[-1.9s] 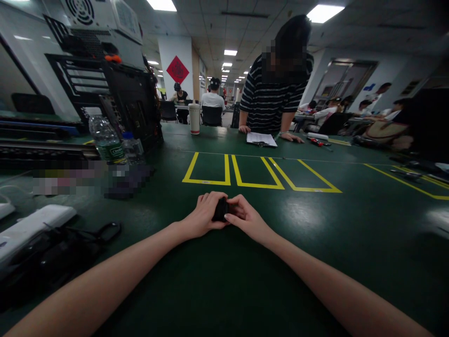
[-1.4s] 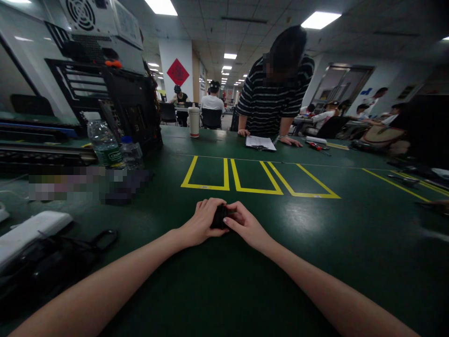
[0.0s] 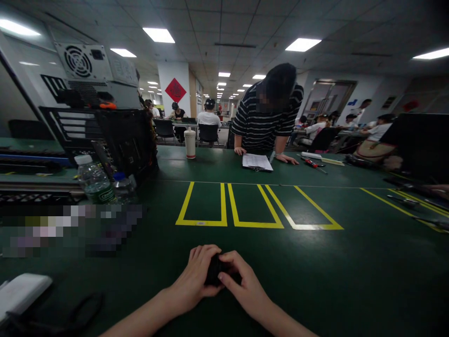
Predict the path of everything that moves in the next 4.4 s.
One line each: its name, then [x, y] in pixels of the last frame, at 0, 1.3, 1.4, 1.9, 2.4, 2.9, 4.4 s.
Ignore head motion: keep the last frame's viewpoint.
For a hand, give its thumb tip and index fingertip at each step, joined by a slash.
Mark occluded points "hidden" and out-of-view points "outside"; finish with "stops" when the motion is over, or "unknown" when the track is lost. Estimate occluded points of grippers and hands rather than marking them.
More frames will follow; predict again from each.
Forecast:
small black plastic device: [215, 270] [214, 268] [214, 264] [214, 265] [214, 261] stops
left hand: [215, 286]/[224, 253] [220, 283]/[222, 255] [220, 280]/[222, 253] [218, 280]/[224, 251] [217, 279]/[222, 247] [219, 275]/[222, 245] [218, 274]/[223, 245]
right hand: [221, 275]/[218, 263] [219, 275]/[218, 260] [220, 273]/[218, 259] [222, 264]/[221, 259] [219, 266]/[216, 254] [220, 266]/[218, 254] [221, 263]/[219, 250]

